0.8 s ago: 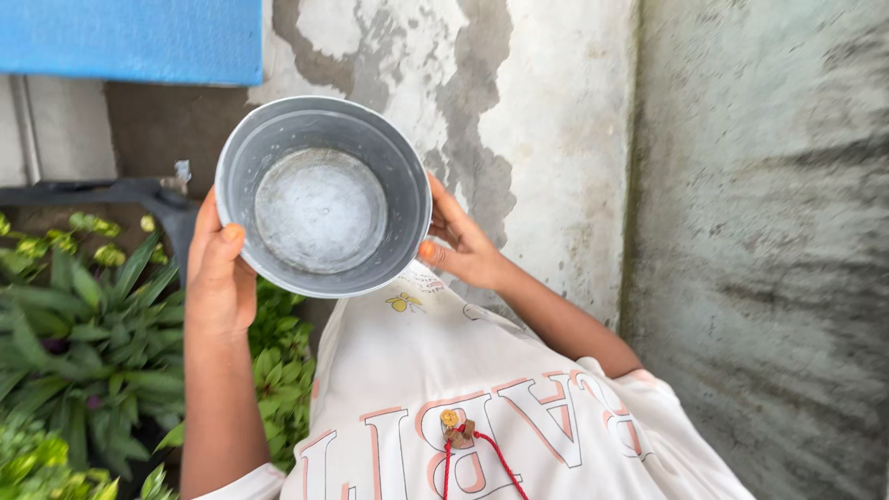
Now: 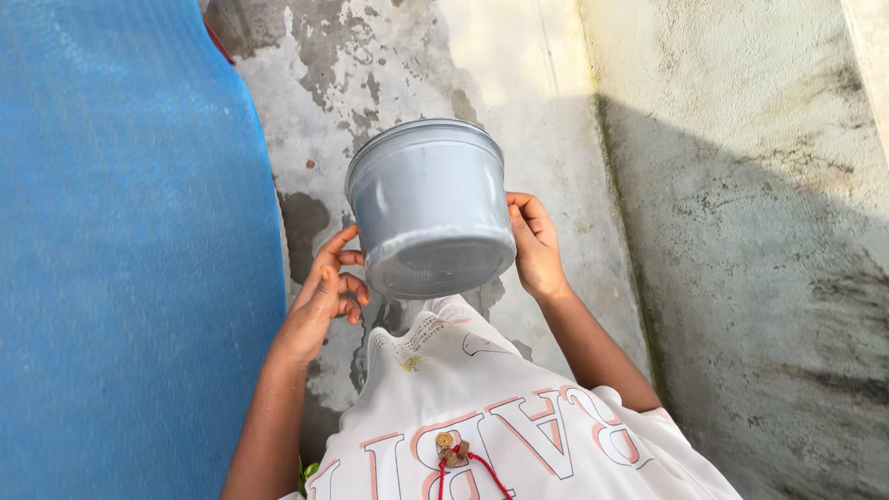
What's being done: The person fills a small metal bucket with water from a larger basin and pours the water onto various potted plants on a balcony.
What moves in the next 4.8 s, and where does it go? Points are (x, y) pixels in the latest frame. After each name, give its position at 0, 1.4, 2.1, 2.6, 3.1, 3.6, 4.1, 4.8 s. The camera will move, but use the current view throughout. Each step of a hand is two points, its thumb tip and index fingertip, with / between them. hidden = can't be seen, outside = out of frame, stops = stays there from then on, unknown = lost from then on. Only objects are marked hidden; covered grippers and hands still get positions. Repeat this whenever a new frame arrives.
small grey metal bucket: (431, 208) outside outside outside outside outside outside outside
left hand: (322, 264)/(353, 232) outside outside outside outside outside outside outside
right hand: (512, 206)/(498, 198) outside outside outside outside outside outside outside

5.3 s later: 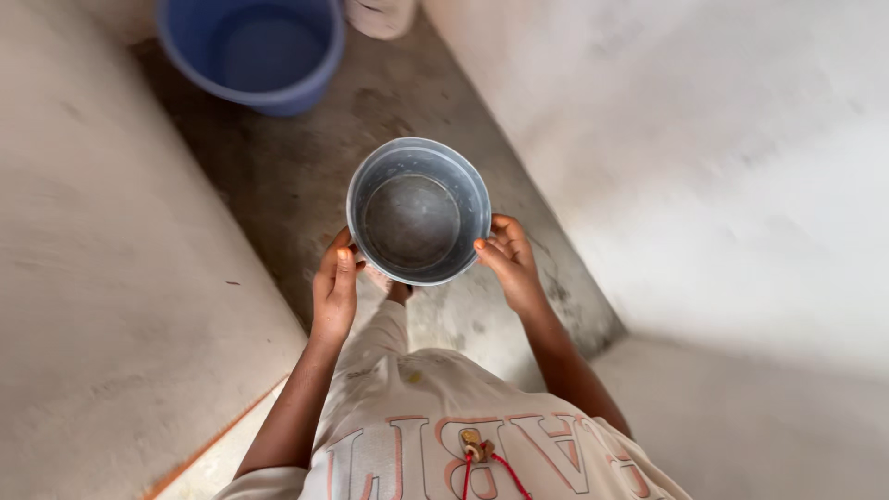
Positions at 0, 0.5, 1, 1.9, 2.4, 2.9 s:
small grey metal bucket: (418, 211) outside outside outside hidden hidden
orange-brown door: (468, 480) (468, 480) (468, 480) (468, 480) outside outside
left hand: (341, 250)/(355, 223) (262, 61)/(268, 56) outside/(237, 10) (505, 377)/(505, 403) outside outside
right hand: (481, 240)/(483, 220) (394, 27)/(396, 22) outside (296, 287)/(281, 304) outside outside

